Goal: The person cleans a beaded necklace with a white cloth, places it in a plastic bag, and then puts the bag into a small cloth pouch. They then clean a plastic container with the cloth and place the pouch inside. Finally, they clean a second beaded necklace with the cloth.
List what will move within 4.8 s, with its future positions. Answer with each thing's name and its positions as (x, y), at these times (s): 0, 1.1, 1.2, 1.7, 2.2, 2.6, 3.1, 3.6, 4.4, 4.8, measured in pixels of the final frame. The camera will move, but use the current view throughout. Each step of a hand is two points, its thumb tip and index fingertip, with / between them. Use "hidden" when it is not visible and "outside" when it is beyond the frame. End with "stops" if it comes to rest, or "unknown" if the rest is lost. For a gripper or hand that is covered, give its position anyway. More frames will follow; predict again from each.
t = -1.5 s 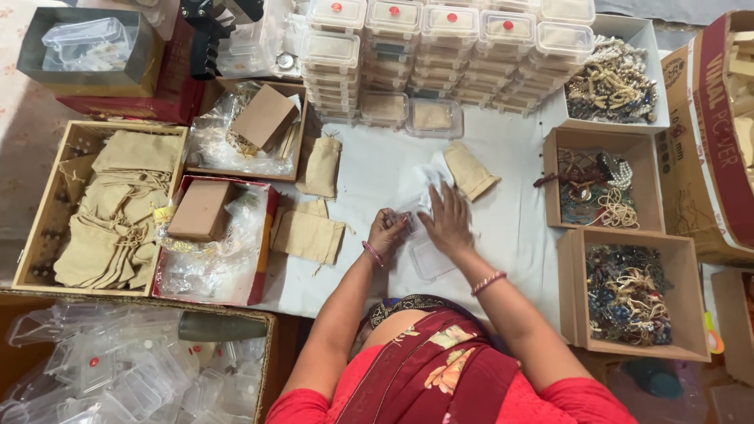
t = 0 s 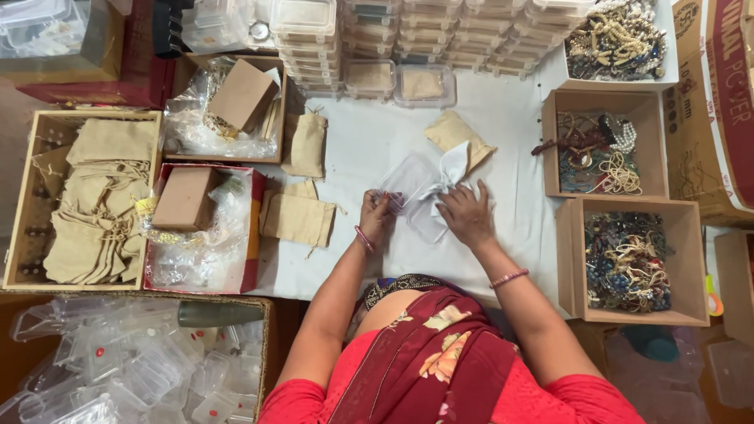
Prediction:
white cloth: (448, 179) (435, 218) (441, 221) (446, 214) (436, 201) (472, 206) (401, 183) (435, 167) (523, 181) (523, 181)
filled beige drawstring pouch: (459, 139) (459, 139) (459, 139) (459, 139) (459, 139) (459, 139) (459, 139) (459, 139) (442, 131) (410, 202)
left hand: (385, 194)/(382, 193) (385, 195)/(384, 192) (385, 195)/(384, 192) (387, 193)/(386, 191) (386, 194)/(384, 191) (384, 193)/(382, 190) (370, 189)/(382, 184) (379, 190)/(373, 192) (394, 231)/(384, 217) (397, 239)/(366, 191)
right hand: (439, 206)/(443, 197) (425, 259)/(421, 248) (433, 257)/(434, 251) (436, 250)/(440, 245) (419, 221)/(422, 213) (453, 230)/(454, 214) (381, 224)/(378, 198) (429, 194)/(431, 167) (462, 141)/(455, 129) (434, 221)/(421, 212)

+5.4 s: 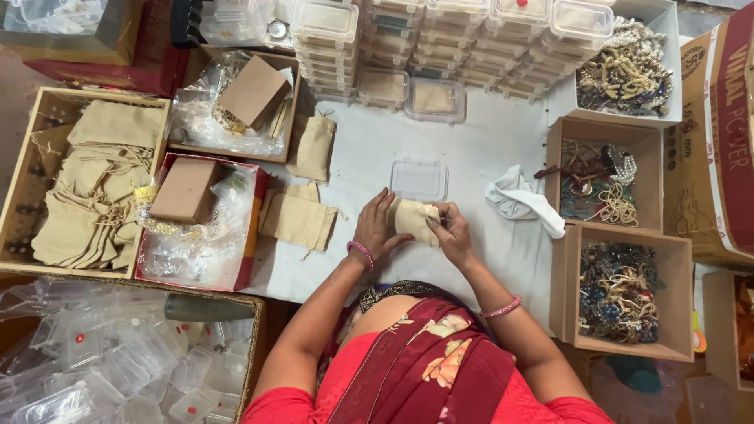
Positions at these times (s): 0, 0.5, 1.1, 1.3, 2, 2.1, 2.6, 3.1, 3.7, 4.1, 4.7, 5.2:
filled beige drawstring pouch: (416, 220) (414, 218) (416, 222) (413, 225) (414, 227) (414, 226) (413, 229) (415, 232) (419, 232) (422, 235) (426, 222) (431, 222)
left hand: (411, 239)/(392, 193) (417, 231)/(408, 213) (411, 223)/(408, 216) (404, 218)/(402, 208) (406, 222)/(403, 211) (402, 216)/(391, 210) (403, 220)/(394, 211) (406, 227)/(409, 221) (406, 232)/(406, 227) (414, 233)/(412, 216) (413, 230)/(406, 221) (410, 224)/(410, 210)
right hand: (429, 220)/(433, 212) (423, 225)/(433, 197) (423, 228)/(424, 214) (436, 220)/(441, 207) (428, 221)/(431, 210) (428, 220)/(432, 215) (428, 228)/(435, 225) (427, 230)/(428, 223) (433, 234)/(427, 230) (426, 242)/(431, 227) (423, 248)/(423, 239) (418, 247)/(416, 238)

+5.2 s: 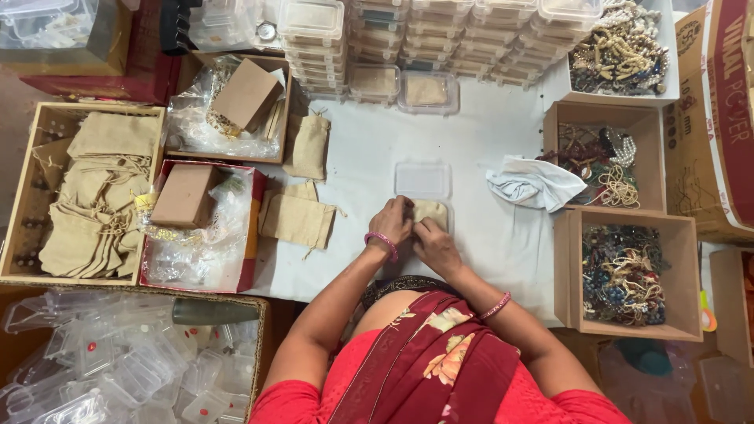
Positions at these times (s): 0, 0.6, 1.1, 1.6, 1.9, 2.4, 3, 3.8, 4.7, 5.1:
clear plastic hinged container: (423, 198) (423, 198) (428, 204) (424, 220) (422, 218) (427, 197) (435, 85) stops
filled beige drawstring pouch: (429, 214) (427, 219) (427, 222) (425, 222) (423, 220) (427, 194) (435, 85) stops
dark red beaded necklace: (574, 154) (574, 154) (574, 154) (574, 154) (574, 154) (574, 154) (574, 154) (574, 154) (626, 134) (451, 171)
left hand: (408, 217)/(407, 203) (405, 222)/(406, 209) (406, 238)/(403, 207) (408, 254)/(402, 216) (400, 243)/(404, 227) (395, 225)/(383, 189) (397, 223)/(386, 197) (400, 220)/(392, 194) (397, 219)/(388, 192) (395, 226)/(376, 191)
right hand: (417, 240)/(414, 231) (425, 233)/(428, 215) (478, 175)/(466, 167) (439, 249)/(444, 233) (436, 256)/(442, 232) (450, 214)/(453, 204) (459, 104)/(460, 97) (486, 125)/(515, 97) (660, 90)/(656, 89) (497, 161)/(496, 132)

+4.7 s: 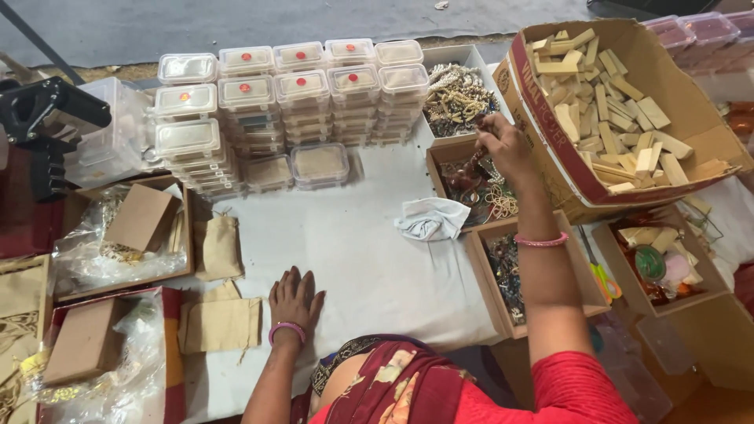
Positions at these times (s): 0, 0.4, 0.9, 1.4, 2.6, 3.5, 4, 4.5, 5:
white cloth: (431, 220) (429, 223) (426, 226) (419, 238) (417, 235) (344, 229) (397, 304) (383, 297) (385, 269)
dark red beaded necklace: (472, 168) (332, 243) (360, 266) (354, 286) (343, 232) (334, 239) (382, 319) stops
flat beige cloth pouches: (220, 322) (220, 322) (220, 322) (220, 322) (220, 322) (220, 322) (232, 323) (197, 285) outside
left hand: (322, 294)/(307, 271) (322, 301)/(292, 274) (318, 303)/(316, 294) (318, 305)/(311, 295) (304, 296)/(291, 281) (310, 312)/(302, 307) (232, 323)/(206, 304) (176, 279)/(144, 268) (178, 278)/(165, 265)
right hand: (482, 131)/(481, 130) (372, 221)/(365, 197) (408, 245)/(390, 231) (349, 292)/(335, 286) (412, 228)/(415, 203) (354, 229)/(345, 224) (399, 304)/(394, 292) (389, 296)/(386, 283) (393, 267)/(392, 252)

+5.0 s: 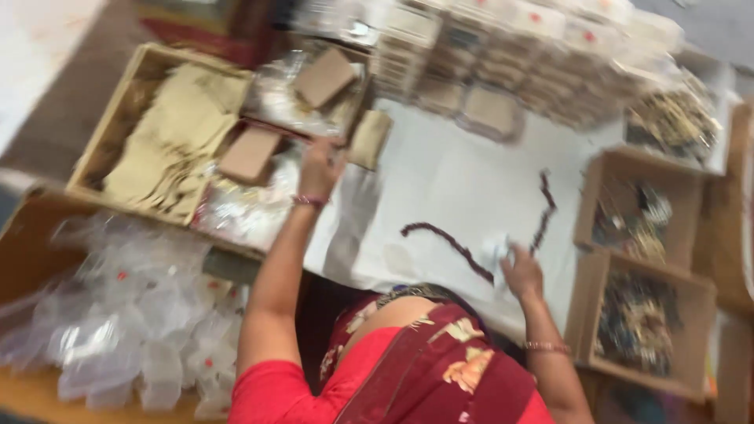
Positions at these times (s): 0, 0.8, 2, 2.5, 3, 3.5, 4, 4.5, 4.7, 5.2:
white cloth: (500, 253) (514, 246) (519, 266) (449, 225) (449, 205) (511, 261) (426, 221) (531, 236) (425, 215) (521, 254)
dark red beaded necklace: (489, 277) (485, 267) (479, 237) (490, 233) (484, 238) (471, 233) stops
left hand: (344, 157)/(342, 141) (388, 220)/(392, 211) (383, 219)/(383, 212) (378, 213)/(378, 205) (381, 215)/(382, 203) (363, 211)/(371, 201) (371, 210)/(371, 203) (372, 211)/(372, 199) (375, 214)/(376, 203) (376, 214)/(377, 207)
right hand: (504, 256)/(510, 243) (512, 252)/(513, 238) (525, 269)/(516, 265) (446, 241)/(443, 223) (460, 222)/(454, 214) (527, 270)/(520, 265) (432, 235)/(416, 216) (536, 246)/(534, 235) (432, 225)/(417, 208) (528, 271)/(521, 258)

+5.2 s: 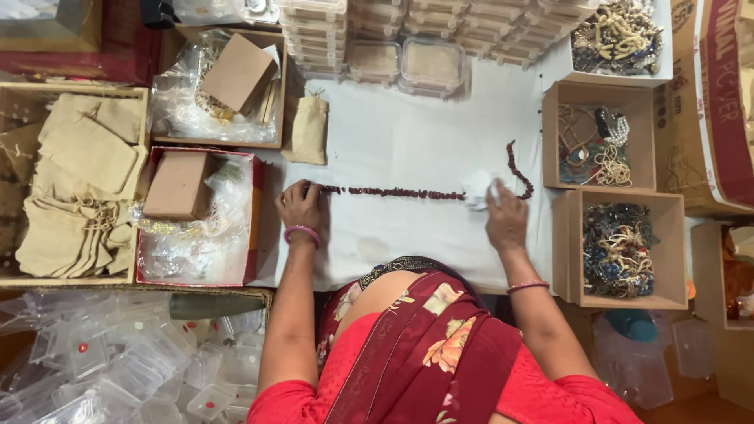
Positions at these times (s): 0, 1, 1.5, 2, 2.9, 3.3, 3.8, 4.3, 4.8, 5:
white cloth: (482, 192) (423, 170) (502, 174) (425, 182) (460, 185) (477, 168) (393, 180) (455, 171) (481, 172) (502, 178)
dark red beaded necklace: (428, 194) (395, 192) (391, 192) (388, 192) (384, 193) (391, 214) (378, 234) (396, 217) (414, 209) (421, 207)
left hand: (323, 195)/(321, 187) (353, 207)/(352, 200) (334, 199)/(334, 193) (338, 196)/(334, 190) (334, 196)/(330, 189) (375, 234)/(373, 230) (357, 192)/(324, 174) (372, 238)/(364, 229) (359, 222)/(357, 211) (365, 213)/(363, 204)
right hand: (492, 207)/(483, 195) (434, 177)/(417, 165) (501, 187)/(494, 176) (431, 202)/(417, 188) (476, 198)/(462, 189) (487, 186)/(479, 170) (412, 190)/(397, 179) (460, 188)/(459, 168) (487, 193)/(470, 188) (513, 194)/(501, 186)

